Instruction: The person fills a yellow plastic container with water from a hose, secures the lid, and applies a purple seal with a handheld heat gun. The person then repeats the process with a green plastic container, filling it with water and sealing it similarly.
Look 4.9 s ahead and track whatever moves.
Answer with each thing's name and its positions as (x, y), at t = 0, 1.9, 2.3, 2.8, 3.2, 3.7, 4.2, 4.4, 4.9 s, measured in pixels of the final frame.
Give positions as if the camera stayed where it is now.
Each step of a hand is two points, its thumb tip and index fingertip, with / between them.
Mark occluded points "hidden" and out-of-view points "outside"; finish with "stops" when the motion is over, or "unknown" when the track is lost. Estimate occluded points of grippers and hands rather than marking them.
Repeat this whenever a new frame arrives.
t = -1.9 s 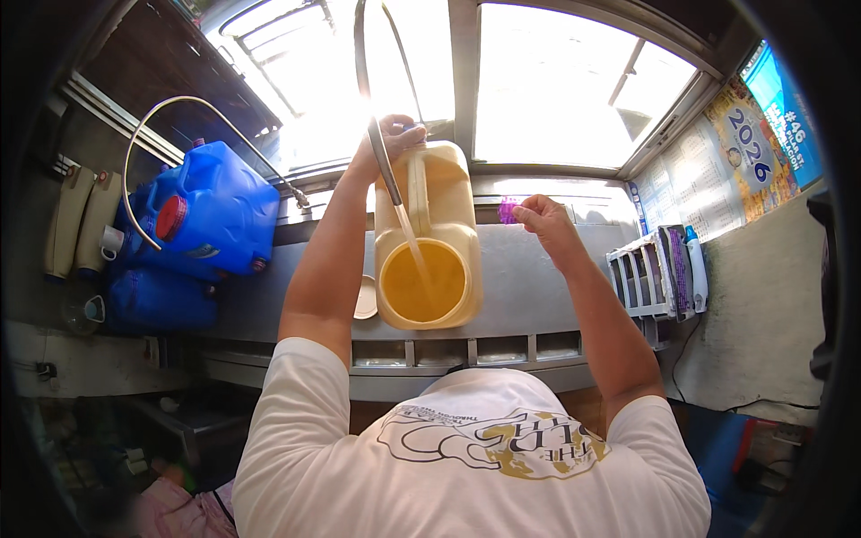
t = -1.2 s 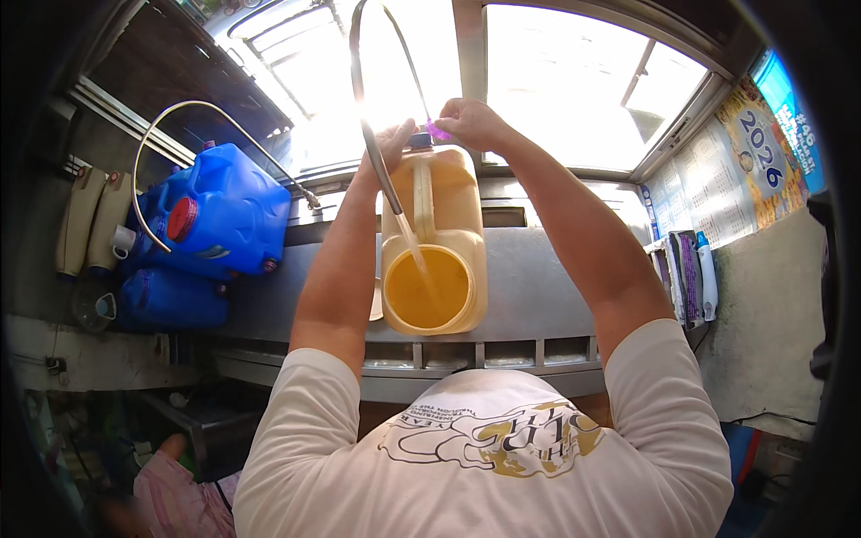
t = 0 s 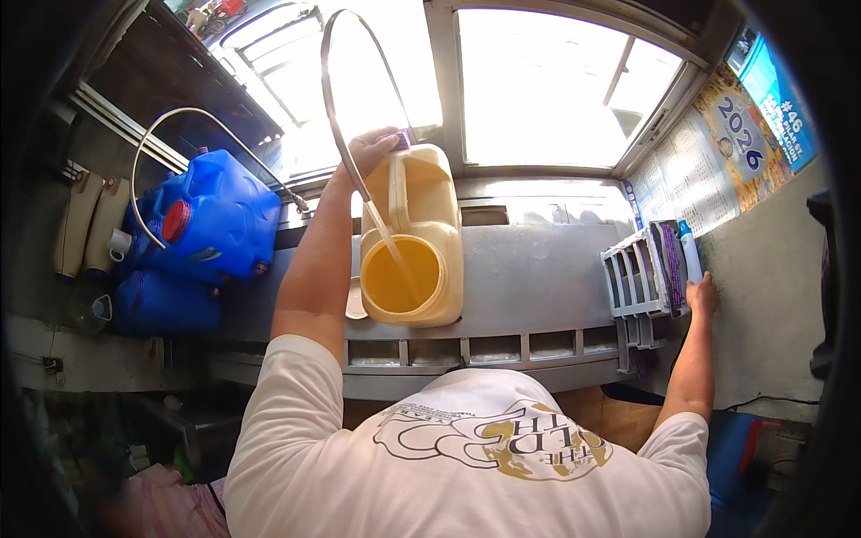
white and blue heat gun: (691, 257) (478, 150) (485, 146) (483, 133) (486, 134) (472, 137) stops
right hand: (694, 278)/(708, 268) (507, 167)/(495, 148) (515, 164)/(503, 145) (521, 162)/(505, 138) (523, 158)/(506, 136) (511, 162)/(496, 136) stops

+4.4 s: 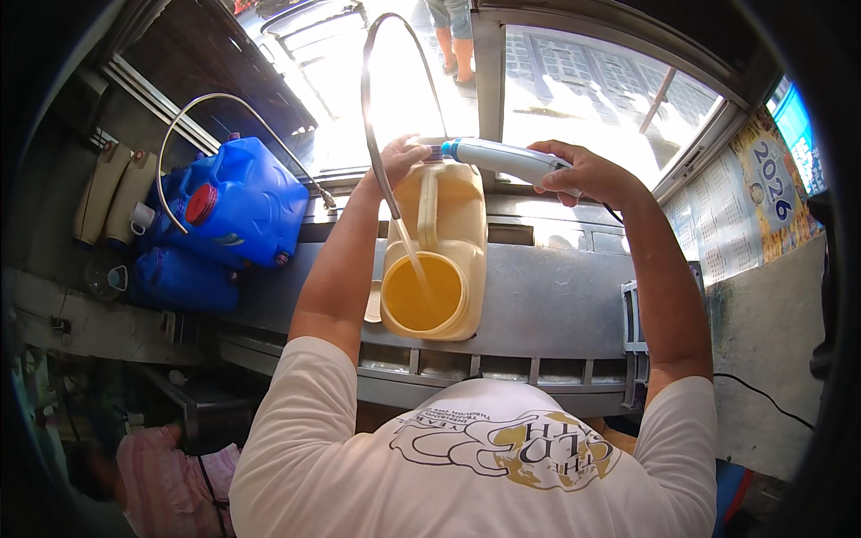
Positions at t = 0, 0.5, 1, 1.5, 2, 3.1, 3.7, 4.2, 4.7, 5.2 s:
white and blue heat gun: (509, 161) (507, 164) (504, 162) (504, 160) (506, 164) (623, 223) (708, 298) stops
left hand: (427, 148)/(424, 133) (420, 146)/(420, 135) (421, 148)/(419, 135) (425, 149)/(421, 136) (428, 146)/(426, 140) (422, 153)/(425, 147) (428, 155)/(418, 154) (418, 156)/(426, 151) (424, 147)/(417, 142) (432, 144)/(407, 147)
right hand: (541, 186)/(530, 156) (541, 189)/(529, 156) (538, 187)/(525, 156) (538, 184)/(528, 155) (539, 185)/(528, 155) (653, 257)/(639, 227) (710, 319)/(710, 312) (708, 322)/(713, 318) (729, 348)/(704, 322) (727, 348)/(703, 324)

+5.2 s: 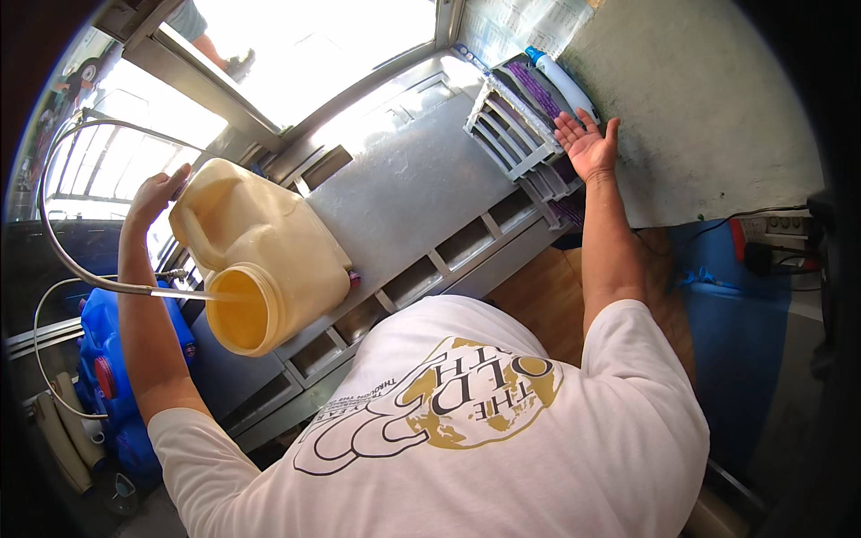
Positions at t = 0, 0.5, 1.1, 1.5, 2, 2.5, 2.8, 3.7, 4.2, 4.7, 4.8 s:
round cream screw lid: (247, 333) (247, 333) (247, 333) (272, 331) (300, 374) (354, 361) (377, 331) (368, 390) (374, 403) (332, 404) (326, 412)
left hand: (191, 165)/(184, 182) (195, 166)/(189, 189) (201, 191)/(198, 190) (308, 327)/(301, 325) (311, 341)/(316, 339) (357, 328)/(342, 313) (406, 320)/(351, 289) (389, 381)/(353, 388) (392, 390)/(361, 400) (339, 390)/(324, 388) (332, 398)/(315, 389)
right hand: (621, 119)/(578, 111) (620, 134)/(585, 129) (557, 199)/(557, 195) (534, 246)/(545, 248) (445, 272)/(462, 267) (384, 316)/(371, 303) (389, 284)/(385, 278) (426, 223)/(435, 217) (436, 226)/(434, 208) (436, 233)/(432, 216) (430, 233)/(426, 217)

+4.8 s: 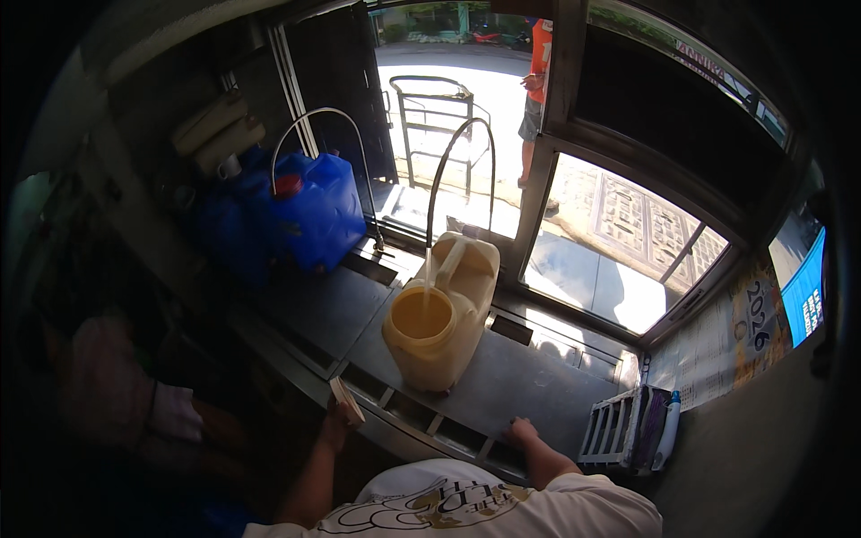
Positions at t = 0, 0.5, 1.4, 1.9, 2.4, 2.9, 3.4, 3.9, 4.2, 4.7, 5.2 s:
round cream screw lid: (346, 401) (354, 397) (347, 367) (342, 299) (365, 291) stops
left hand: (344, 405)/(338, 389) (356, 407)/(342, 383) (320, 371)/(348, 356) (328, 295)/(329, 295) (340, 296)/(353, 289) (345, 294)/(355, 289) stops
right hand: (503, 431)/(512, 423) (495, 434)/(502, 425) (518, 367)/(526, 365) (499, 320)/(505, 311) (491, 295)/(497, 280) (486, 277)/(492, 265) (467, 233)/(464, 224) (484, 282)/(489, 269) (494, 300)/(502, 282) (494, 294)/(506, 287) (490, 293)/(502, 283)

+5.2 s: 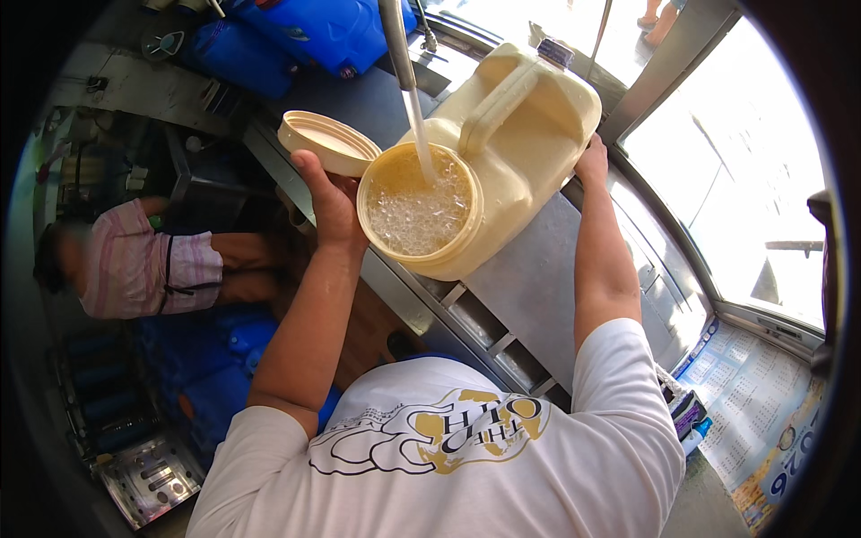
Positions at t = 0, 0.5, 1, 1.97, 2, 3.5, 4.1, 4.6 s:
round cream screw lid: (330, 144) (310, 164) (316, 186) (320, 199) (320, 202) (321, 187) (411, 211) (415, 213)
left hand: (290, 159)/(338, 128) (273, 188)/(318, 144) (301, 230)/(322, 158) (306, 249)/(319, 167) (306, 251)/(319, 169) (294, 247)/(320, 164) (419, 277)/(422, 152) (417, 258)/(437, 146)
right hand: (571, 141)/(590, 131) (572, 149)/(597, 140) (570, 139)/(593, 134) (577, 153)/(598, 144) (577, 154)/(598, 145) (576, 166)/(600, 146) (580, 191)/(597, 182) (544, 373)/(557, 361)

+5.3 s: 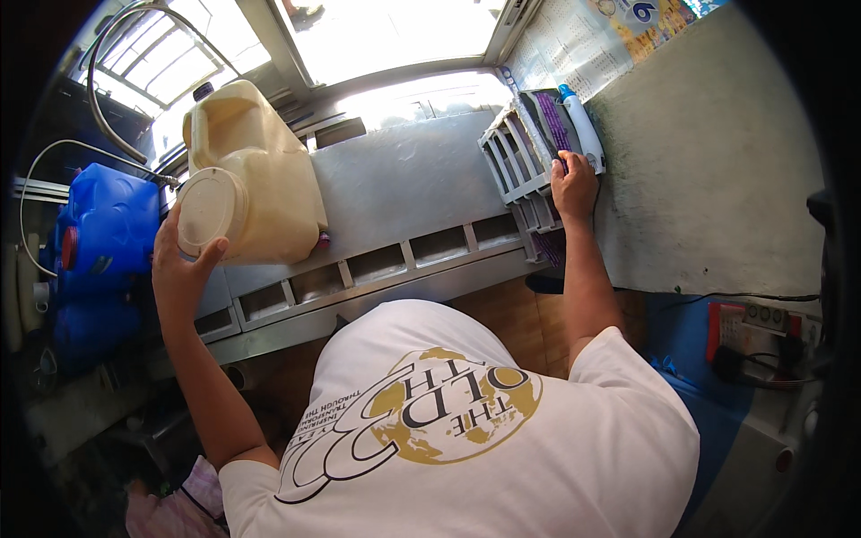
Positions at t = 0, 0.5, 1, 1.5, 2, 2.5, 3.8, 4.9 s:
large purple seal band: hidden (537, 138) (450, 213) (381, 239) (372, 257) (271, 314) (224, 203) (219, 210)
left hand: (224, 240)/(180, 205) (227, 254)/(175, 219) (226, 256)/(171, 227) (240, 241)/(188, 205) (236, 261)/(176, 224) (284, 320)/(287, 293) (188, 198)/(192, 194) (247, 218)/(212, 153)
right hand: (555, 161)/(562, 152) (552, 177)/(554, 170) (470, 185)/(464, 179) (404, 225)/(394, 215) (383, 261)/(366, 247) (287, 306)/(279, 311) (237, 155)/(250, 145) (577, 147)/(590, 137)

